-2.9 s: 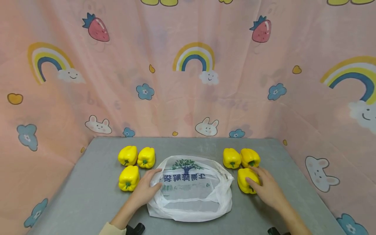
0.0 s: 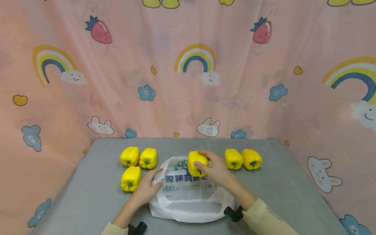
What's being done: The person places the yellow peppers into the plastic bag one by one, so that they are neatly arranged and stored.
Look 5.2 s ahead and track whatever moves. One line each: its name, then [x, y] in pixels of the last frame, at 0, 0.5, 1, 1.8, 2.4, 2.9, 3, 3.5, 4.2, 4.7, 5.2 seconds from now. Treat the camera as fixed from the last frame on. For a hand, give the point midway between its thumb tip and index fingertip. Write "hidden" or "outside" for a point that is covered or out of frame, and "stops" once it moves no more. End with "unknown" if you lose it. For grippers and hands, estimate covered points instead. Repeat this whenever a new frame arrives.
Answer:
yellow bell pepper: [198, 164] [188, 168] [182, 170] [174, 171] stops
right hand: [201, 157] [190, 161] [184, 163] [177, 164] [186, 163] [203, 159] [208, 158] [229, 149] [250, 144] [254, 149] [255, 154]

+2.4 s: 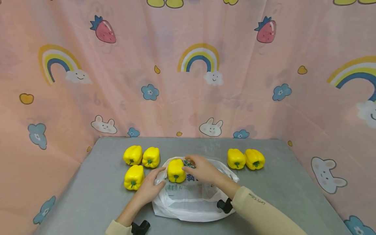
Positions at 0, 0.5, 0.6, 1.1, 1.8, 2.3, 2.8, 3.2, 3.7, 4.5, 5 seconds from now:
yellow bell pepper: [254, 159] [254, 159] [254, 159] [254, 159] [254, 159] [254, 159] [254, 161] [255, 161] [257, 160] [252, 152] [239, 154]
right hand: [189, 162] [206, 159] [210, 158] [232, 149] [253, 144] [257, 149] [259, 154] [258, 154] [260, 152] [256, 145] [243, 148]

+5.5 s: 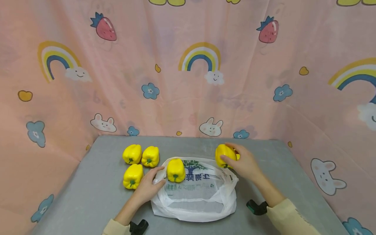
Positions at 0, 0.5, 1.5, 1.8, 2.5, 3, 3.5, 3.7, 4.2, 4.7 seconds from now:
yellow bell pepper: [226, 156] [211, 156] [197, 167] [195, 168] stops
right hand: [228, 150] [214, 150] [197, 159] [196, 161] [198, 161] [208, 158] [224, 151] [230, 149] [241, 148] [240, 153]

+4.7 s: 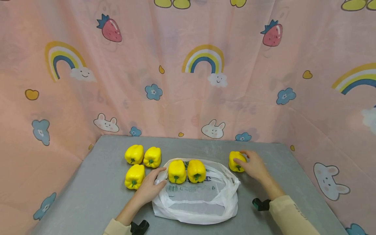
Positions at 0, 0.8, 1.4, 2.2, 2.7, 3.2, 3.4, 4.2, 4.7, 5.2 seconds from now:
yellow bell pepper: [237, 162] [238, 160] [238, 155] [225, 161] [218, 167] [214, 171] stops
right hand: [242, 155] [241, 155] [241, 149] [227, 156] [220, 162] [217, 166] [216, 167] [220, 166] [229, 167] [230, 177]

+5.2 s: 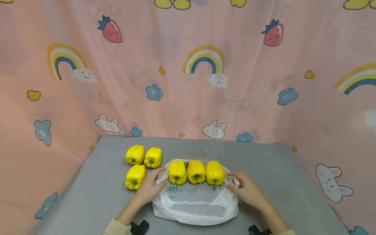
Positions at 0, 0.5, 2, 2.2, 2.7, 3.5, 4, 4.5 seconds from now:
yellow bell pepper: [135, 177] [135, 177] [135, 177] [136, 177] [137, 178] [145, 172] [158, 172] [170, 177]
left hand: [172, 173] [171, 171] [144, 166] [145, 167] [146, 169] [154, 163] [169, 165] [181, 169]

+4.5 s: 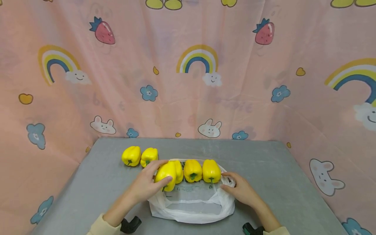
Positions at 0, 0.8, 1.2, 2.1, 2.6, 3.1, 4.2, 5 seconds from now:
yellow bell pepper: [166, 176] [187, 185] [195, 188] [208, 196] [211, 197] stops
left hand: [176, 168] [198, 176] [205, 179] [216, 185] [219, 186] [213, 184] [176, 163] [159, 149]

